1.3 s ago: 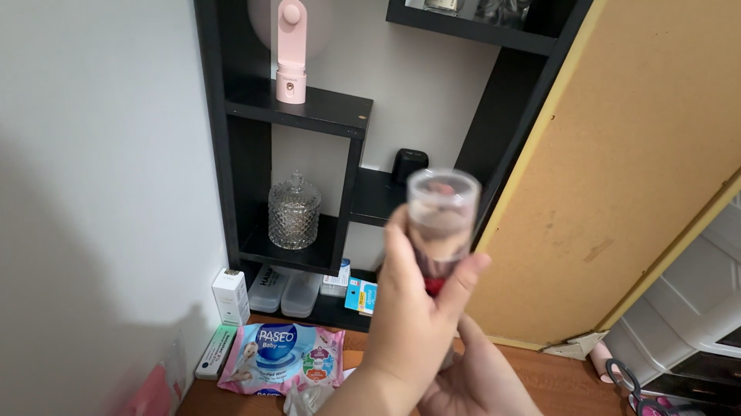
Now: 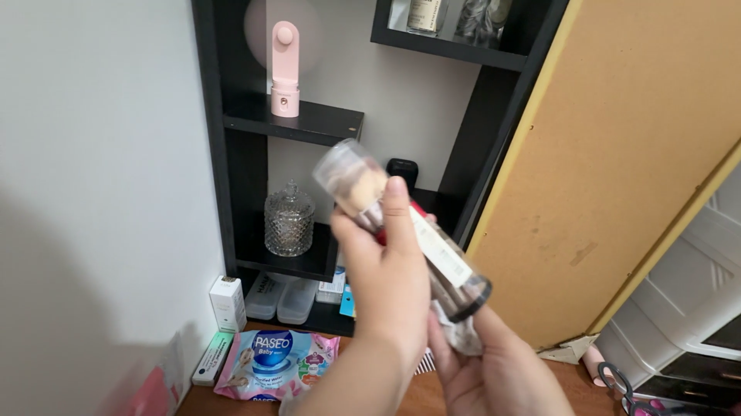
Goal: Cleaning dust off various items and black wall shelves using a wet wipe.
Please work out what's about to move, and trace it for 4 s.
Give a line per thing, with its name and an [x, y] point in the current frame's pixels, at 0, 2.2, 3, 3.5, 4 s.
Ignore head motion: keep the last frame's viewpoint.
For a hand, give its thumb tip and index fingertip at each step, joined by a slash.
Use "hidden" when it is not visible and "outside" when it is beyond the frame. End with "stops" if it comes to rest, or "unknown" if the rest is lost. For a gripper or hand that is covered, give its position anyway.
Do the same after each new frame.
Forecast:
clear tube of makeup brushes: [403, 231] [471, 166] [493, 174] [478, 187] [450, 168]
white wet wipe: [460, 333] hidden hidden [486, 316] [447, 269]
left hand: [390, 183]/[374, 186] [525, 153]/[454, 116] [538, 160]/[477, 117] [513, 184]/[471, 145] [461, 207]/[439, 162]

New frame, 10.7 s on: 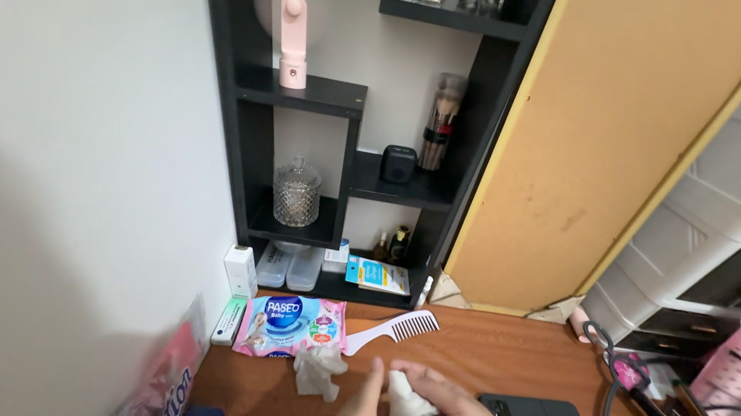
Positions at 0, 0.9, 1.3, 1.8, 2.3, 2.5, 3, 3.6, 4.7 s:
white wet wipe: [408, 395] [391, 373] [386, 382] outside [442, 354] [415, 362] [412, 299] [407, 196] [434, 200]
white wet wipe: [318, 370] [318, 370] [318, 370] [318, 370] [318, 370] [318, 370] [289, 399] [275, 408] [307, 403]
left hand: [380, 365]/[407, 380] [377, 348]/[410, 358] [354, 361]/[363, 368] outside/[312, 415] outside/[307, 407] [325, 408]/[309, 362] [355, 406]/[338, 358] [335, 412]/[315, 358] [392, 224]/[395, 182]
right hand: [416, 368]/[397, 370] [394, 356]/[382, 352] [428, 366]/[421, 386] outside/[413, 398] [415, 385]/[416, 355] [439, 385]/[435, 366] unknown

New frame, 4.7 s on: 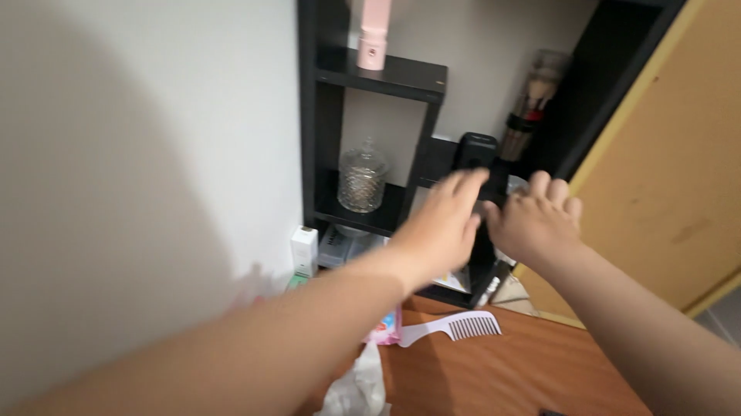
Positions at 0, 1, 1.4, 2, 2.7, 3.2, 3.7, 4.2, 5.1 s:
white wet wipe: [515, 191] hidden hidden [418, 80] [412, 79] [418, 85] [409, 71] [377, 59] [390, 81]
small black cube speaker: [475, 155] [437, 181] [467, 153] [496, 155] [459, 159] stops
pink handheld fan: [374, 28] [374, 28] [374, 28] [374, 28] [361, 69] [358, 64] [354, 59] [351, 55] [358, 44]
left hand: [472, 217]/[479, 171] [432, 207]/[439, 158] [465, 180]/[464, 136] [474, 172]/[487, 134] [355, 71]/[354, 71] [367, 59]/[367, 63] [368, 48]/[365, 60] [364, 44]/[355, 47] [368, 55]/[348, 46]
right hand: [488, 209]/[521, 199] [437, 170]/[429, 154] [474, 204]/[465, 195] [441, 100]/[429, 78] [425, 96]/[418, 79] [422, 116]/[421, 88] [412, 77]/[413, 72] [376, 85]/[361, 77] [404, 98]/[387, 84]

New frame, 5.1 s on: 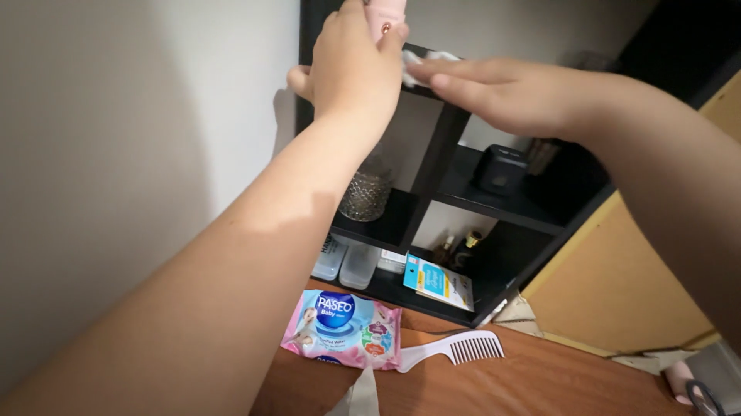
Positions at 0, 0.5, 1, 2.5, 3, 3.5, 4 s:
white wet wipe: [421, 64] [445, 46] [459, 58] [485, 96] [462, 121] [493, 181] [653, 103]
pink handheld fan: [387, 14] outside outside outside stops
left hand: [397, 29]/[373, 16] [406, 32]/[382, 21] [409, 32]/[392, 24] [338, 246]/[326, 203] [297, 307]/[283, 262] [349, 334]/[337, 289] [439, 215]/[437, 146]
right hand: [438, 87]/[415, 67] [429, 87]/[414, 59] [460, 84]/[455, 71] [430, 172]/[465, 96] [419, 187]/[445, 120] [456, 233]/[469, 181] [619, 178]/[680, 123]

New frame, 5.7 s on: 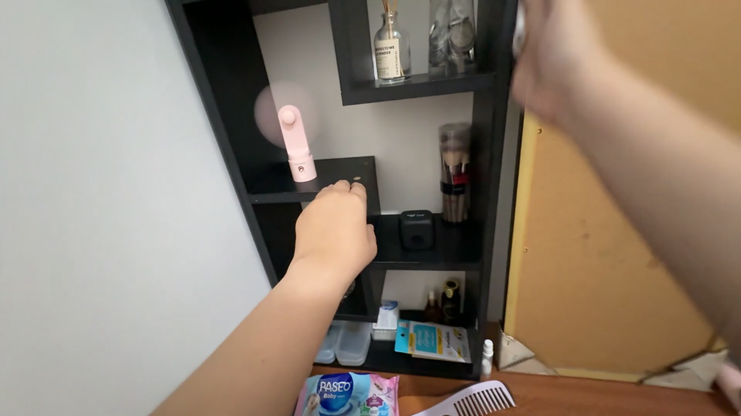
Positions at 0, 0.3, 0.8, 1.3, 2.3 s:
white wet wipe: hidden [497, 231] [499, 207] [502, 181] [519, 32]

